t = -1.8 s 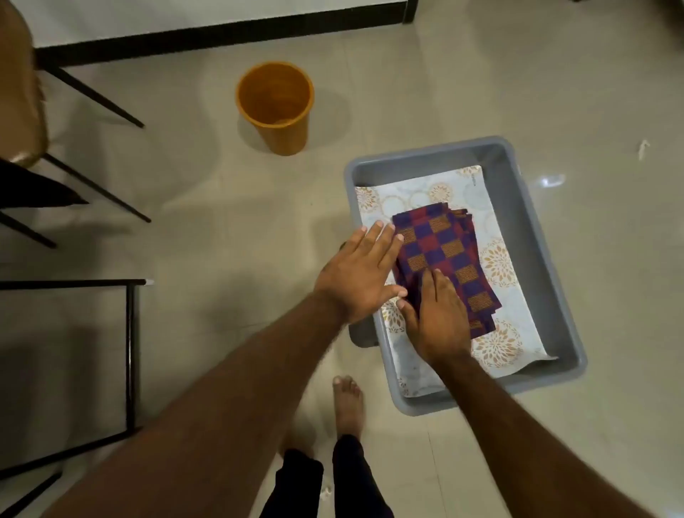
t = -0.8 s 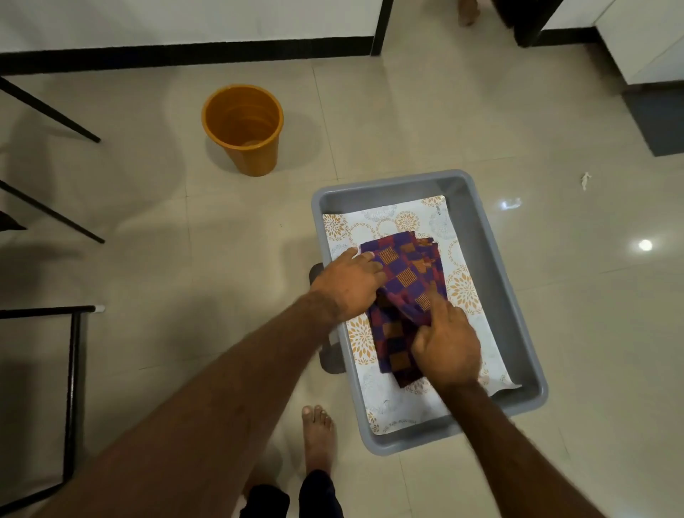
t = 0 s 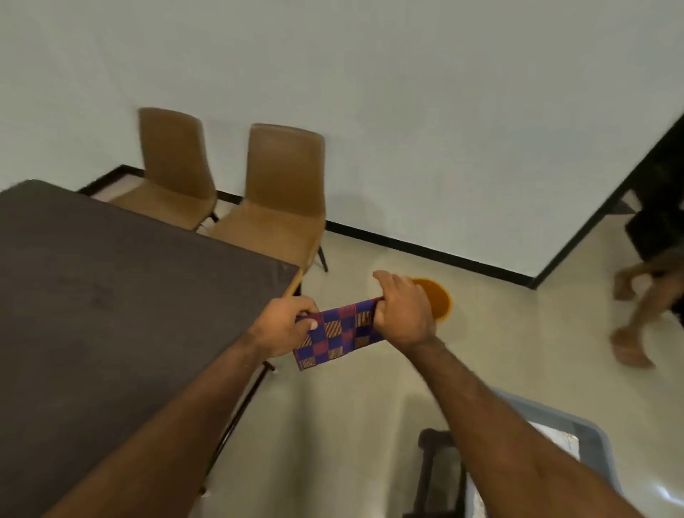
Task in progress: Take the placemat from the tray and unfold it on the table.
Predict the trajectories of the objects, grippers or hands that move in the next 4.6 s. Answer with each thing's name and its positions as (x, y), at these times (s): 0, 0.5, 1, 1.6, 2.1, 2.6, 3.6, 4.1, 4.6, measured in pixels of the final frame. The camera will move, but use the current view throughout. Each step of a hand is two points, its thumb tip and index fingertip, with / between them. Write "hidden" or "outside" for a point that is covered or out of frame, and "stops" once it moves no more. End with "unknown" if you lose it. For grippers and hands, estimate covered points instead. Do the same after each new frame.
purple and orange checkered placemat: (340, 333) (98, 334) (18, 390) (60, 401) (10, 399) (42, 391) (78, 414) (59, 440) (100, 429)
left hand: (312, 322)/(314, 324) (63, 325)/(61, 315) outside (59, 366)/(21, 350) outside (11, 404)/(21, 389) (5, 416)/outside (14, 446)/(9, 458) (38, 479)/(8, 493)
right hand: (376, 300)/(377, 275) (132, 296)/(132, 255) (58, 372)/(54, 318) (39, 345)/(49, 311) (30, 360)/(54, 323) (69, 336)/(71, 311) (116, 349)/(126, 319) (91, 430)/(93, 392) (168, 365)/(177, 334)

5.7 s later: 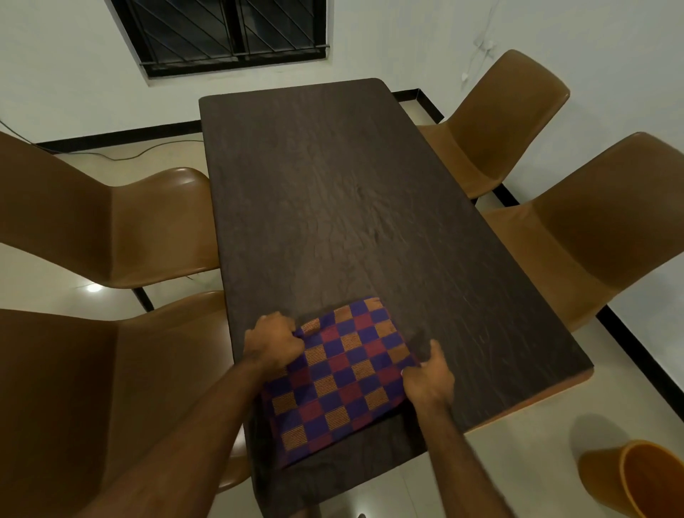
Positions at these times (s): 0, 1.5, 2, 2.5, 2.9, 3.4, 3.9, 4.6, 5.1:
purple and orange checkered placemat: (340, 376) (344, 348) (327, 359) (336, 358) (337, 353) (334, 350) (295, 230) (301, 241) (311, 298)
right hand: (404, 361)/(434, 340) (283, 342)/(260, 318) (344, 362)/(329, 347) (386, 400)/(372, 380) (379, 399)/(369, 379) (391, 383)/(392, 376) (378, 115)/(371, 120) (393, 285)/(381, 277) (392, 364)/(387, 358)

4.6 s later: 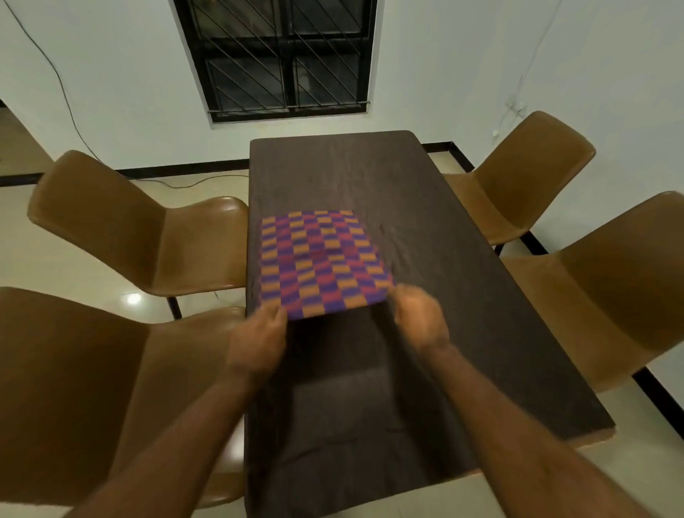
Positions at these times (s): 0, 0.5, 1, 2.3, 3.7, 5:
purple and orange checkered placemat: (318, 262) (322, 315) (326, 336) (330, 346) stops
left hand: (286, 336)/(286, 322) (295, 419)/(295, 403) (288, 469)/(287, 446) (296, 490)/(260, 431) (300, 456)/(254, 420) (485, 414)/(453, 349)
right hand: (399, 310)/(389, 301) (394, 390)/(390, 385) (407, 423)/(401, 415) (417, 444)/(442, 409) (573, 400)/(596, 400) (591, 426)/(627, 412)

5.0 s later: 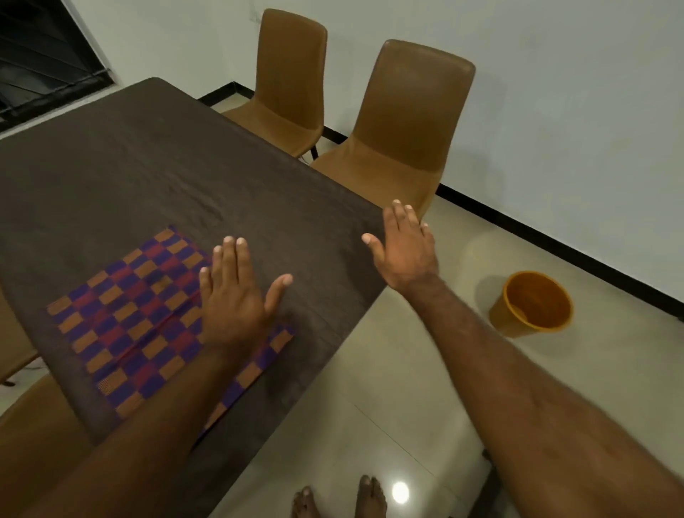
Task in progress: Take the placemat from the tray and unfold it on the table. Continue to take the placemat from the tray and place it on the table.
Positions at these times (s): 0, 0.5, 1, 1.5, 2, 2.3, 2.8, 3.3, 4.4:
purple and orange checkered placemat: hidden outside outside outside outside outside (683, 399) (311, 242) (290, 182)
left hand: (290, 275)/(245, 243) (494, 325)/(463, 277) outside/(680, 512) outside outside outside (570, 335)/(554, 343) (274, 225)/(270, 228) (245, 185)/(257, 194)
right hand: (371, 233)/(393, 209) (535, 332)/(561, 310) outside outside outside outside (638, 357)/(666, 323) (365, 225)/(384, 196) (311, 185)/(319, 159)

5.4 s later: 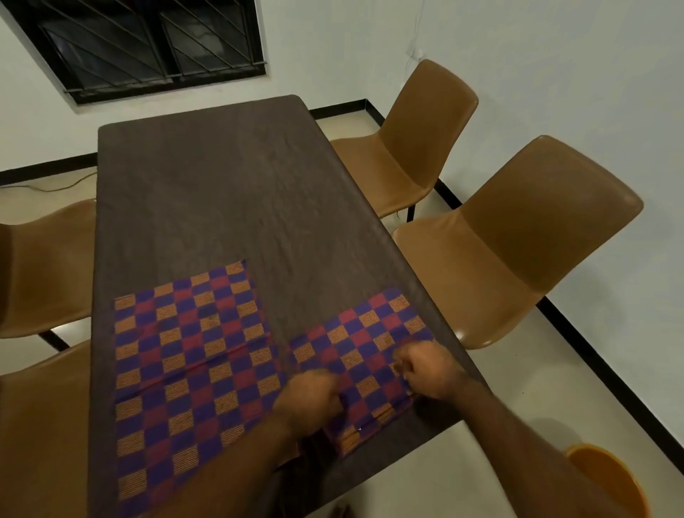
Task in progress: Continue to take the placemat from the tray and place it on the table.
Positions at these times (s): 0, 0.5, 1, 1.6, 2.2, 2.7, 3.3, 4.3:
purple and orange checkered placemat: (363, 358) (365, 352) (367, 347) (371, 366) (313, 181) (323, 240) (350, 300) (357, 313)
left hand: (343, 398)/(338, 397) (364, 424)/(364, 399) (362, 405)/(358, 383) (324, 343)/(308, 338) (221, 87)/(219, 99) (305, 309)/(309, 303) (354, 407)/(356, 391) (359, 427)/(361, 411)
right hand: (408, 374)/(397, 368) (404, 404)/(393, 367) (393, 392)/(385, 363) (410, 308)/(406, 310) (388, 86)/(373, 83) (412, 274)/(399, 262) (448, 357)/(433, 341) (453, 379)/(444, 358)

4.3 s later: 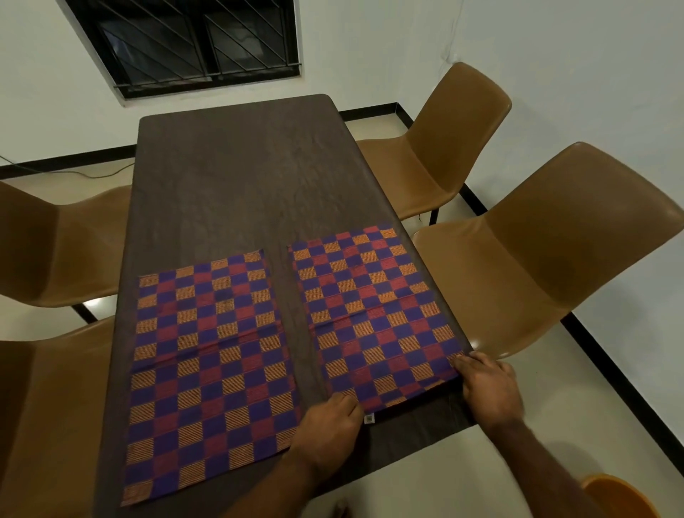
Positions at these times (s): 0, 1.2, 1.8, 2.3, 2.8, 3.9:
purple and orange checkered placemat: (369, 310) (381, 323) stops
left hand: (361, 422)/(364, 406) (339, 417)/(328, 390) (376, 394)/(370, 339) outside outside outside
right hand: (462, 385)/(455, 363) (393, 392)/(405, 365) (407, 414)/(436, 387) outside outside outside

